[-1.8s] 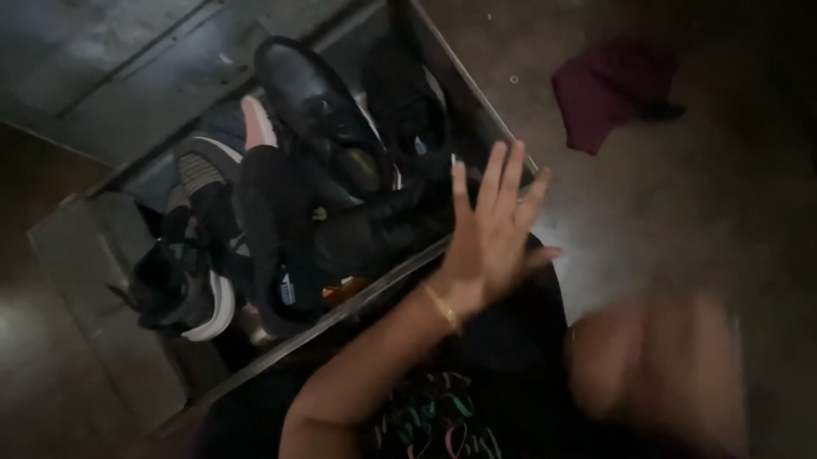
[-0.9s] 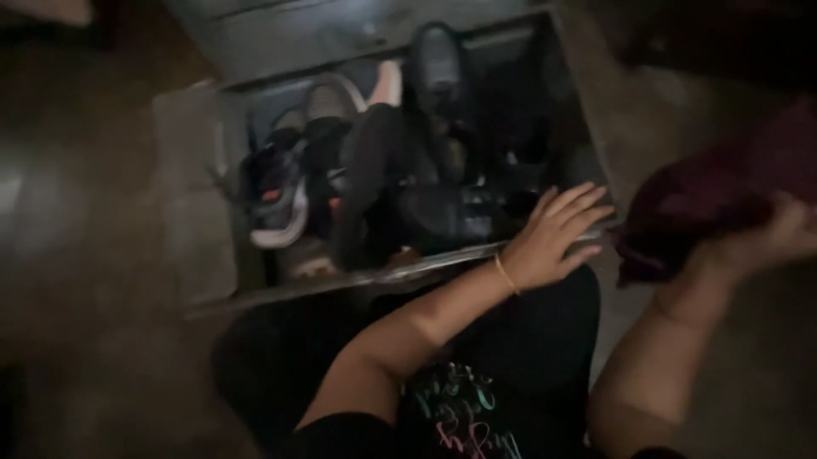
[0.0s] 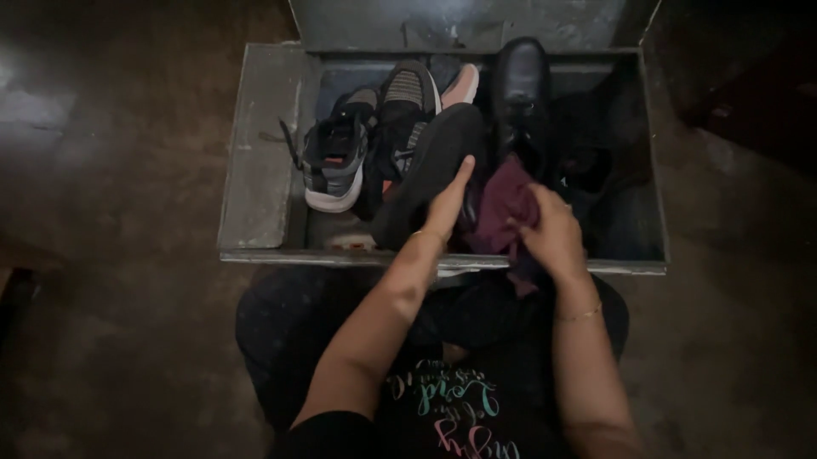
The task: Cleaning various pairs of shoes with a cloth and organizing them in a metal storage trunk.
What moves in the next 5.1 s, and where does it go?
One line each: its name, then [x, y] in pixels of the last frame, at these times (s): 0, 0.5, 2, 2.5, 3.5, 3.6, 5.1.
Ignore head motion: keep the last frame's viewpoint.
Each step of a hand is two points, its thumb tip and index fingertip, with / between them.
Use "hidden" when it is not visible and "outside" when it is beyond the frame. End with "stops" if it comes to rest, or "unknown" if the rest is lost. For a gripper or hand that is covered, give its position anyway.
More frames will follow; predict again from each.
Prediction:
maroon cloth: [507, 208] [538, 191] [474, 50] [452, 130] [445, 251] [435, 241] [453, 186]
black knit sneaker: [428, 172] [456, 158] [428, 188] [444, 244] [444, 196] [446, 188] [478, 155]
left hand: [465, 160]/[464, 176] [446, 178]/[449, 163] [365, 208]/[425, 175] [389, 239]/[439, 219] [369, 235]/[422, 214] [375, 237]/[427, 220] [410, 217]/[450, 204]
right hand: [505, 225]/[527, 185] [541, 210]/[552, 176] [477, 67]/[498, 38] [463, 157]/[447, 127] [437, 272]/[440, 240] [434, 264]/[439, 231] [456, 221]/[457, 187]

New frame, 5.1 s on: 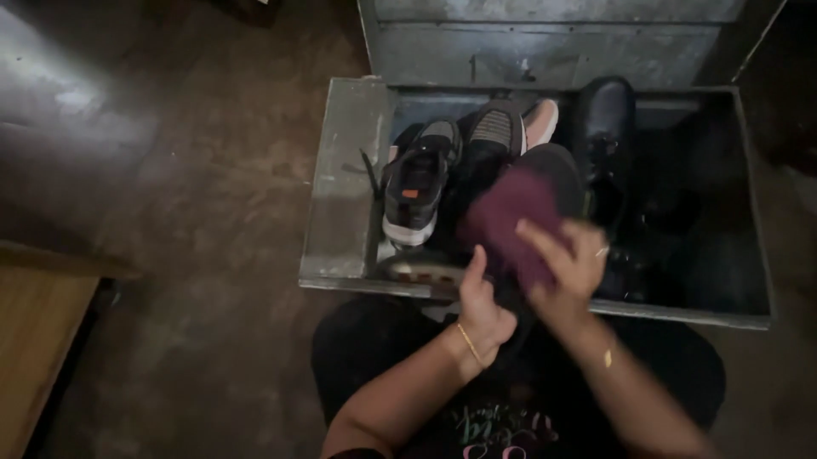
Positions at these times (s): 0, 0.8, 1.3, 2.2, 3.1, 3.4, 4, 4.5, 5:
maroon cloth: [517, 222] [546, 130] [489, 240] [562, 181] [562, 271] [482, 339] [493, 331] [574, 261] [627, 249]
black knit sneaker: [543, 191] [514, 241] [541, 210] [516, 260] [496, 292] [556, 279] [552, 271] [504, 307] [509, 289]
left hand: [470, 248]/[510, 237] [464, 247]/[510, 229] [456, 241]/[511, 229] [455, 247]/[505, 234] [548, 311]/[555, 299] [558, 315]/[568, 299] [554, 312]/[558, 298] [557, 319]/[564, 293] [543, 309]/[551, 291]
right hand: [520, 257]/[526, 225] [539, 170]/[540, 142] [496, 280]/[497, 250] [553, 213]/[568, 185] [575, 302]/[590, 268] [468, 374]/[439, 347] [473, 357]/[452, 335] [586, 273]/[594, 248] [647, 247]/[650, 223]

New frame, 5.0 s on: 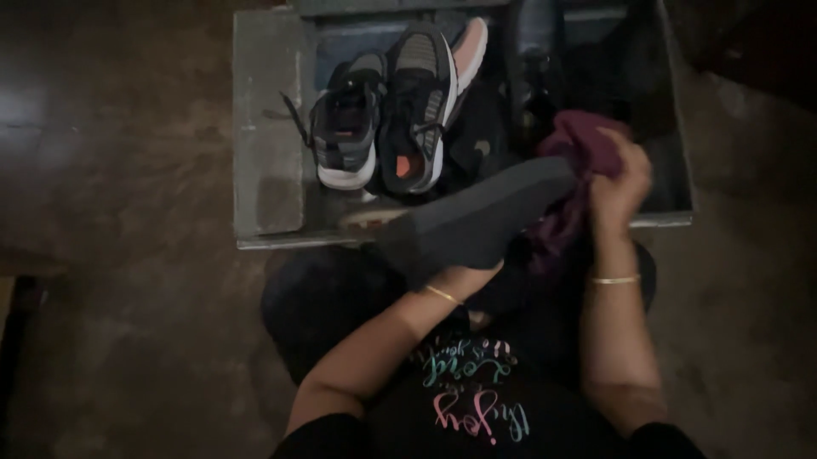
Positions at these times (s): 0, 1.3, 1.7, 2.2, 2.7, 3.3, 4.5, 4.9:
maroon cloth: [581, 166] [492, 208] [544, 156] [546, 82] [475, 323] [697, 282] [679, 176] [674, 159]
black knit sneaker: [470, 223] [521, 163] [479, 221] [490, 194] [498, 181] [739, 326] stops
black knit sneaker: [603, 83] [603, 83] [603, 83] [603, 83] [603, 83] [603, 83] [675, 99] [547, 201]
left hand: [503, 237]/[510, 217] [421, 197]/[473, 178] [424, 196]/[482, 180] [412, 186]/[469, 166] [439, 175]/[501, 161] outside [625, 167]/[632, 142] [453, 258]/[477, 248]
right hand: [601, 162]/[602, 135] [476, 233]/[456, 210] [550, 176]/[559, 151] [545, 133]/[541, 82] [498, 329]/[490, 285] [775, 339]/[779, 343] [672, 206]/[702, 166] [686, 174]/[722, 157]

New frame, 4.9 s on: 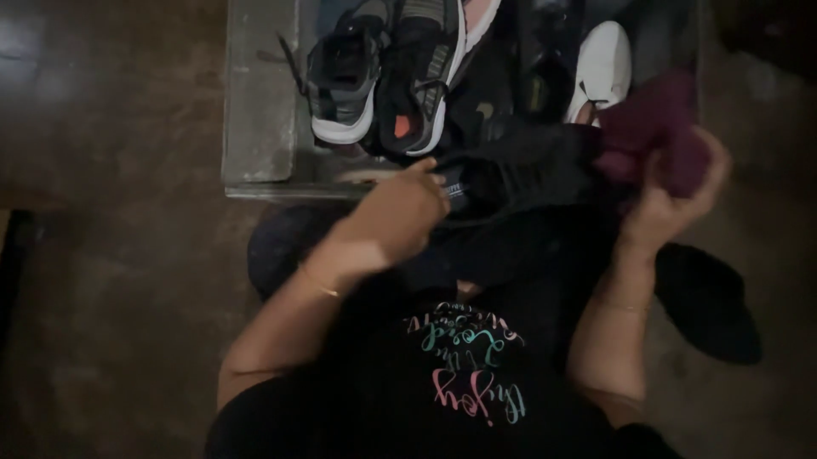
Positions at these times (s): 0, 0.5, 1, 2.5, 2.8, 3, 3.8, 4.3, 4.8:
maroon cloth: [654, 131] [596, 156] [594, 158] [558, 93] [559, 73] [455, 154] [573, 76] [519, 104] [402, 209]
black knit sneaker: [523, 172] [509, 174] [505, 186] [444, 186] [443, 187] [394, 211] [429, 165] [428, 178] [489, 108]
left hand: [421, 224]/[446, 215] [498, 173]/[476, 181] [468, 179]/[476, 180] [497, 264]/[494, 201] [504, 262]/[501, 210] [495, 259]/[494, 206] [428, 230]/[452, 190] [348, 181]/[420, 156] [349, 184]/[422, 170]
right hand: [665, 148]/[702, 132] [593, 193]/[606, 144] [593, 189]/[603, 148] [573, 117]/[582, 83] [543, 115]/[548, 79] [479, 161]/[471, 137] [559, 115]/[597, 86] [486, 150]/[486, 152] [418, 237]/[418, 217]

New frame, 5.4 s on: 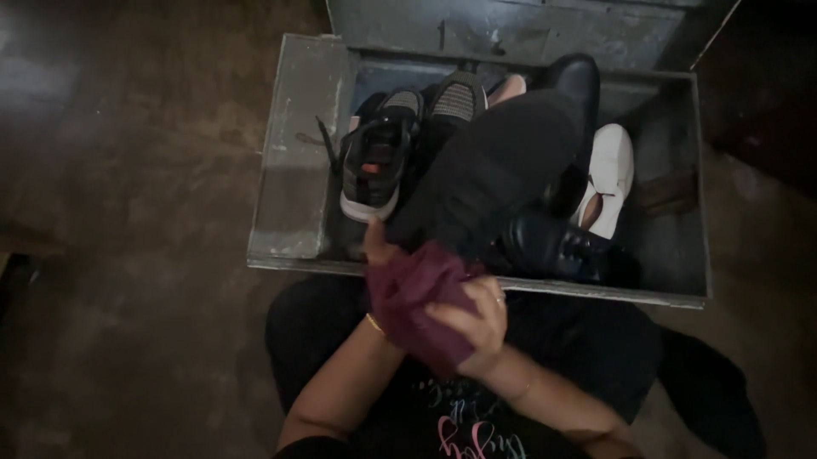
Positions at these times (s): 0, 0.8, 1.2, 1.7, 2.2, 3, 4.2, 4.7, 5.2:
maroon cloth: [424, 303] [584, 182] [484, 282] [631, 243] [495, 214] [655, 213] outside [650, 233] [552, 160]
black knit sneaker: [492, 172] [461, 192] [473, 156] [443, 195] [418, 258] [480, 245] [652, 400] stops
left hand: [371, 220]/[442, 197] [378, 213]/[469, 185] [372, 208]/[451, 182] [483, 260]/[479, 214] [477, 267]/[481, 234] [530, 279]/[530, 249] outside unknown
right hand: [458, 290]/[474, 270] [596, 201]/[606, 193] [521, 290]/[519, 247] [624, 316]/[672, 252] [500, 271]/[477, 243] [629, 249]/[649, 214] outside [671, 278]/[675, 224] [576, 203]/[564, 163]

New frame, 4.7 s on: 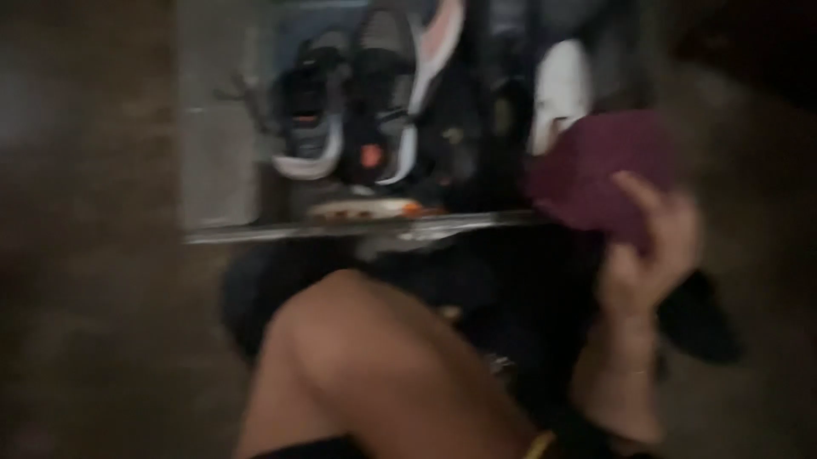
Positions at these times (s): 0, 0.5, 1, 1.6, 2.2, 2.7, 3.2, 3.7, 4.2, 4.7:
maroon cloth: [603, 172] [495, 103] [497, 117] [495, 125] [554, 133] [415, 201] [456, 82] [396, 103] [399, 196] [457, 145]
black and gray striped sneaker: [386, 99] [386, 99] [383, 95] [393, 111] [418, 118] [423, 136] [413, 189] [400, 210] [400, 142] [388, 178]
right hand: [630, 218]/[627, 158] [527, 149]/[507, 106] [522, 147]/[525, 107] [517, 148]/[523, 108] [585, 160]/[594, 118] [427, 215]/[438, 200] [472, 132]/[473, 100] [420, 139]/[402, 114] [411, 213]/[421, 185] [467, 202]/[479, 158]

